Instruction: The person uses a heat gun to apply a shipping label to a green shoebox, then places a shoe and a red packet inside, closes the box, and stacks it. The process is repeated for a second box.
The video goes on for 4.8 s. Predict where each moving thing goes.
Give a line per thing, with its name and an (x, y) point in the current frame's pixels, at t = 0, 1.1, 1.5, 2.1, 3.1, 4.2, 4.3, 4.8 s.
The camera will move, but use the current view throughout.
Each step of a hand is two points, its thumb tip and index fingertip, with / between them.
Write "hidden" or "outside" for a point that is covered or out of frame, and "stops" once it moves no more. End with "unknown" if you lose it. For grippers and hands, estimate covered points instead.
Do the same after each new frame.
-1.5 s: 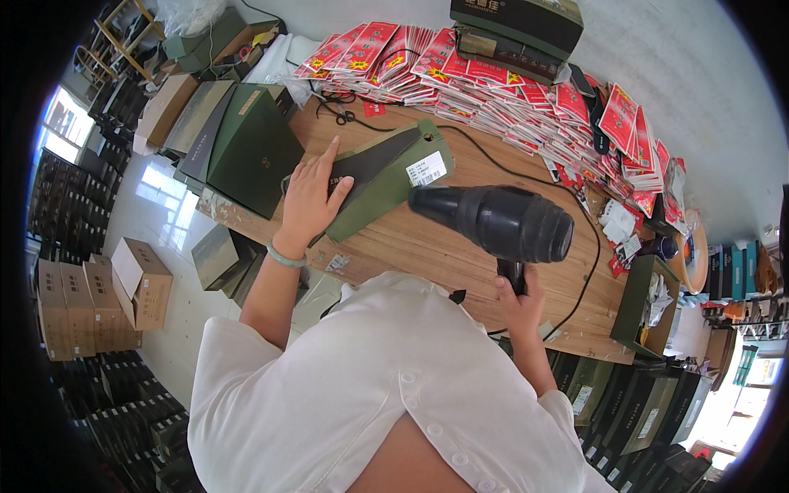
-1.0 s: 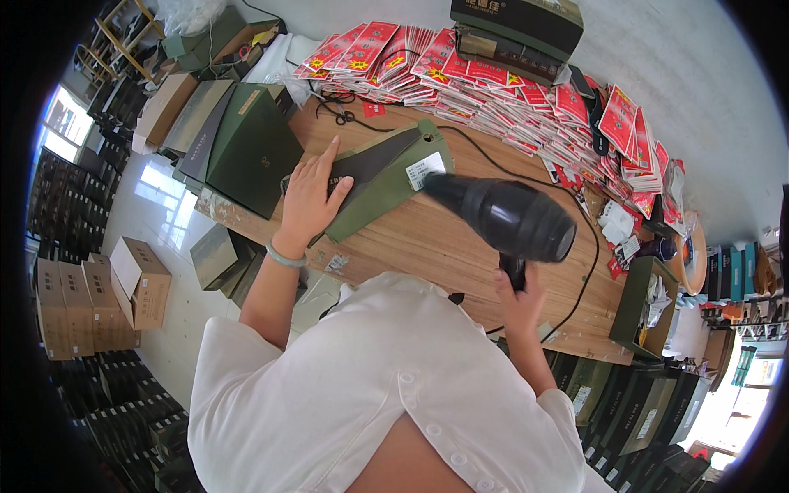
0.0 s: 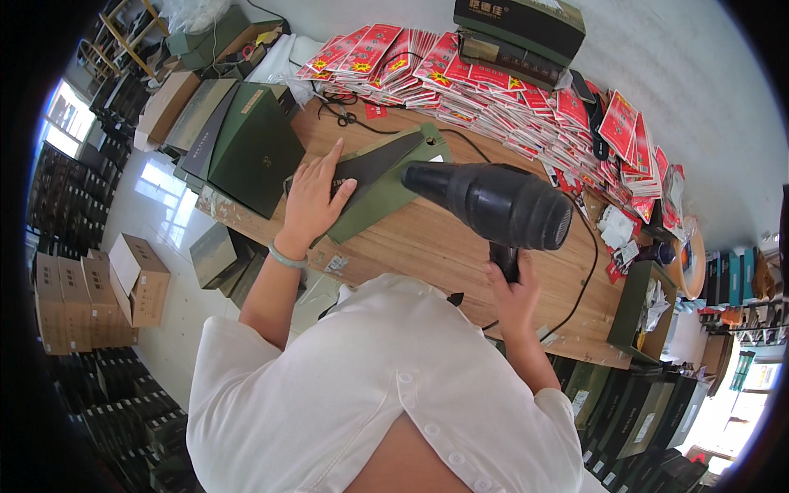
black hair dryer (heat gun): (499, 206) (486, 217) (495, 232) (514, 205) (506, 205) (573, 238) (572, 248) (574, 248)
left hand: (354, 181)/(339, 139) (355, 179)/(338, 137) (354, 178)/(338, 137) (354, 181)/(338, 139) (354, 181)/(339, 141) (367, 211)/(353, 160) (368, 223)/(355, 154) (363, 214)/(380, 142)
right hand: (484, 265)/(509, 238) (476, 272)/(496, 249) (484, 285)/(503, 262) (503, 259)/(522, 241) (494, 265)/(518, 239) (567, 252)/(560, 260) (568, 259)/(559, 268) (538, 241)/(551, 234)

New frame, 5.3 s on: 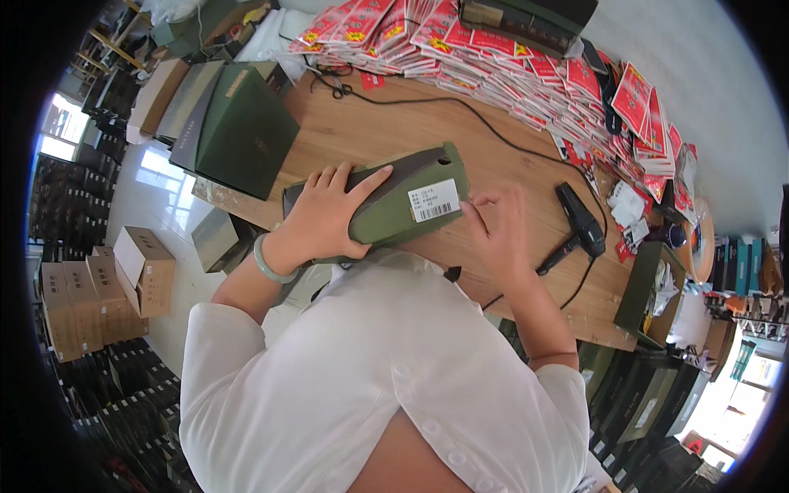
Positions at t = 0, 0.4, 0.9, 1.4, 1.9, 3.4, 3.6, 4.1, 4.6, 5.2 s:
green and black shoebox: (380, 202) (385, 208) (390, 210) (392, 212) (393, 213) (391, 211) (391, 209) (390, 206) (461, 156) (410, 125)
left hand: (362, 240)/(389, 167) (371, 252)/(391, 180) (378, 254)/(397, 183) stops
right hand: (470, 204)/(482, 200) (466, 196)/(472, 194) (470, 198)/(466, 192) (475, 199)/(473, 189) (465, 207)/(461, 194) (470, 215)/(471, 210) (473, 224)/(472, 216) (491, 227)/(491, 228) (457, 185)/(491, 176) (307, 158)/(331, 140)

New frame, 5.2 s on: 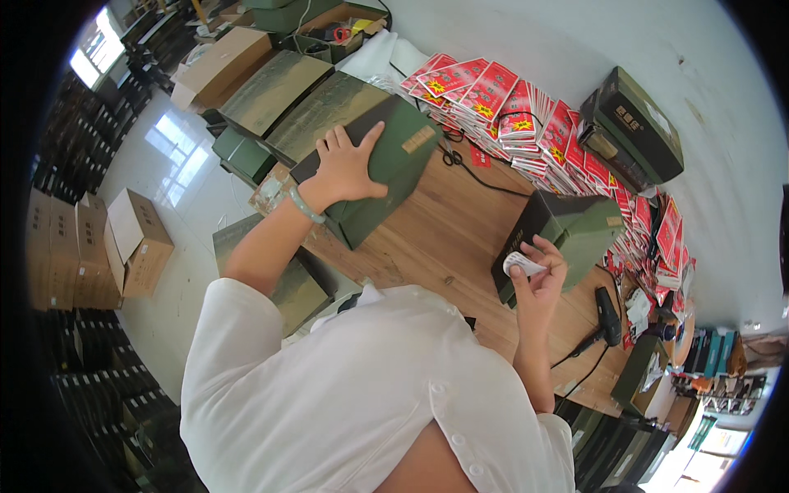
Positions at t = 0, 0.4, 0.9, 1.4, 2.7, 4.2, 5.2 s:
dark green and black shoebox: (372, 169) (409, 224) (410, 227) (409, 226) (400, 219) (409, 254) (353, 73)
left hand: (378, 194)/(379, 125) (386, 256)/(441, 200) (385, 257)/(441, 203) (386, 257)/(441, 204) (426, 285)/(440, 237) (347, 271)/(348, 228) (266, 196)/(260, 198)
right hand: (510, 267)/(538, 261) (454, 254)/(483, 243) (451, 258)/(481, 248) (444, 261)/(478, 248) (453, 227)/(488, 199) (510, 237)/(480, 250) (386, 68)/(383, 75)

